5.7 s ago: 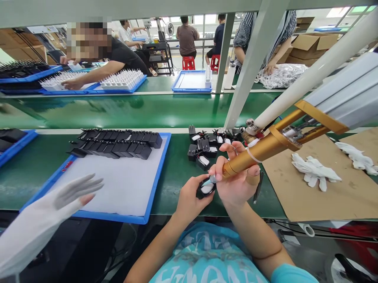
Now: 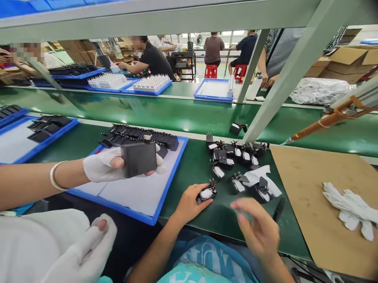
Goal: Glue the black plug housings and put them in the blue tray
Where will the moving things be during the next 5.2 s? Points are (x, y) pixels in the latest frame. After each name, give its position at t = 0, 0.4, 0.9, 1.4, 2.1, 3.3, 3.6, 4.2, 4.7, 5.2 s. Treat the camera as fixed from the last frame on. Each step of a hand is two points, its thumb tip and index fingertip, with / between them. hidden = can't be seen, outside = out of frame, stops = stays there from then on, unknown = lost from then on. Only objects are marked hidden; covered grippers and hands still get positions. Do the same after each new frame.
black plug housing with white insert: (207, 193) (210, 194) (211, 192) (211, 192) (215, 195) (197, 191) (192, 189) (195, 190) (199, 191) (201, 193)
black tweezers: (278, 211) (278, 211) (283, 213) (306, 225) (251, 212) (232, 214) (212, 197) stops
left hand: (210, 201)/(209, 186) (205, 195)/(213, 184) (205, 195)/(205, 186) (212, 196)/(208, 187) (208, 197)/(211, 192) (201, 196)/(195, 186) (196, 194)/(190, 185) (190, 186)/(192, 184) (191, 186)/(195, 186) (199, 192)/(198, 186)
right hand: (238, 211)/(236, 202) (229, 206)/(226, 199) (279, 212)/(288, 222) (285, 222)/(289, 216) (232, 211)/(233, 206) (233, 213)/(224, 213) (217, 198)/(209, 200) (218, 194)/(208, 192) (210, 202)/(208, 191) (209, 200)/(210, 191)

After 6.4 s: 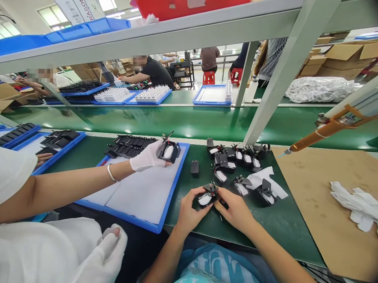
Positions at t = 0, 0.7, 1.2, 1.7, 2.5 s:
black plug housing with white insert: (206, 198) (200, 195) (202, 191) (202, 193) (200, 195)
left hand: (209, 203)/(205, 192) (203, 197)/(196, 188) (206, 191)/(208, 182) (201, 193)/(208, 186) (205, 194)/(205, 188)

